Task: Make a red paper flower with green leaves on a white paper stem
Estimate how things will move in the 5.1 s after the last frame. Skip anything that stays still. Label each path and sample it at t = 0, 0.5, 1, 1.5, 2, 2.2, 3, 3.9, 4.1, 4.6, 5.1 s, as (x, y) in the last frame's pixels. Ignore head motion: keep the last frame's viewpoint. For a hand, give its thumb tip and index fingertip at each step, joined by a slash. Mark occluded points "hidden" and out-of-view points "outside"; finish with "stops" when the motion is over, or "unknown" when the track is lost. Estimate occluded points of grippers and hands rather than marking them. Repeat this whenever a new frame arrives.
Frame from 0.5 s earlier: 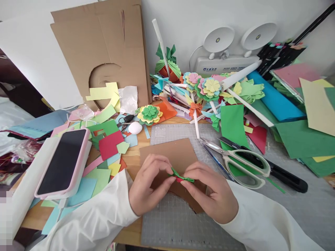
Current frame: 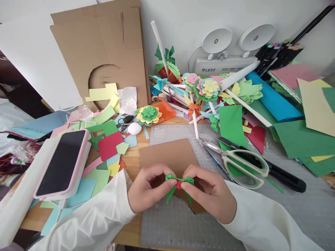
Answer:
green paper bow with red center: (179, 185) (178, 184) (179, 172) (175, 173) (175, 180) (176, 185) (177, 187) (177, 170) (178, 170) (177, 172) (175, 173)
left hand: (176, 181)/(175, 187) (175, 176)/(174, 184) (175, 176)/(173, 182) (176, 177)/(173, 183) (179, 181)/(173, 189) (180, 186)/(174, 195) (178, 185)/(175, 197) (171, 171)/(177, 182) (173, 171)/(178, 181) (174, 174)/(176, 184) (176, 176)/(172, 186)
right hand: (183, 183)/(188, 192) (182, 180)/(189, 190) (187, 171)/(185, 179) (182, 177)/(189, 185) (179, 186)/(181, 190) (179, 185)/(181, 192) (179, 184)/(190, 194) (183, 177)/(188, 183) (184, 175)/(189, 182) (182, 177)/(187, 183) (181, 180)/(185, 185)

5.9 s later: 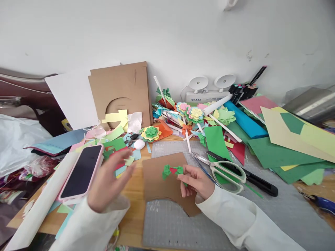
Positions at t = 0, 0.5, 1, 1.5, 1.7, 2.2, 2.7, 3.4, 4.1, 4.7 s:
left hand: (134, 163)/(132, 152) (102, 160)/(86, 152) (98, 159)/(81, 153) (88, 163)/(86, 156) (85, 157)/(87, 157) (86, 166)/(88, 156) (88, 176)/(88, 154) (97, 166)/(91, 155) (86, 158)/(93, 147) (92, 173)/(86, 150)

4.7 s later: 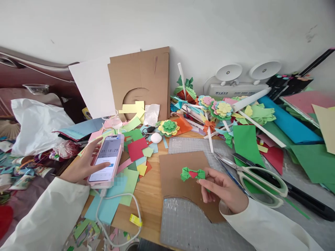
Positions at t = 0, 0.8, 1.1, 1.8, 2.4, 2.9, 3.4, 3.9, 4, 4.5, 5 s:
left hand: (110, 161)/(104, 138) (103, 158)/(106, 144) (104, 155)/(106, 142) (113, 151)/(104, 134) (103, 140)/(110, 135) (107, 143)/(114, 137) (106, 136)/(107, 131) (112, 136)/(111, 132) (112, 136)/(111, 132) (115, 138)/(112, 132) (119, 137)/(114, 132)

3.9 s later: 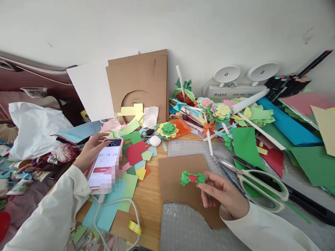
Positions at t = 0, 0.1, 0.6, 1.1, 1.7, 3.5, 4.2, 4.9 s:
left hand: (111, 140)/(110, 135) (111, 140)/(110, 135) (113, 142)/(110, 135) (118, 141)/(113, 136) (105, 137)/(106, 136) unknown

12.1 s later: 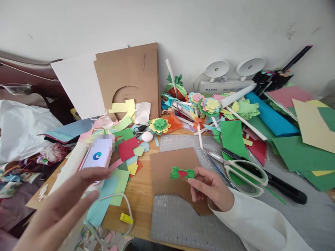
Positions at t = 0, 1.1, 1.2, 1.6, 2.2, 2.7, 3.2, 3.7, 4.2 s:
green paper bow with red center: (182, 174) (189, 184) (189, 184) (189, 183) (184, 174) (184, 165) (179, 175) stops
yellow and green layered paper flower: (160, 125) (160, 125) (160, 125) (160, 125) (160, 125) (160, 125) (163, 123) (152, 125) (152, 125)
left hand: (105, 197)/(111, 173) (188, 180)/(188, 191) (188, 180)/(187, 191) (187, 180)/(184, 190) (184, 172)/(180, 187) (165, 142)/(166, 143) (173, 121)/(170, 109) (182, 131)/(182, 125) (178, 122)/(177, 121)
right hand: (189, 178)/(193, 185) (194, 182)/(196, 194) (194, 182)/(195, 194) (195, 178)/(194, 192) (191, 176)/(192, 190) (197, 167)/(193, 180) (190, 169)/(194, 188) (217, 146)/(209, 145) (180, 120)/(179, 116)

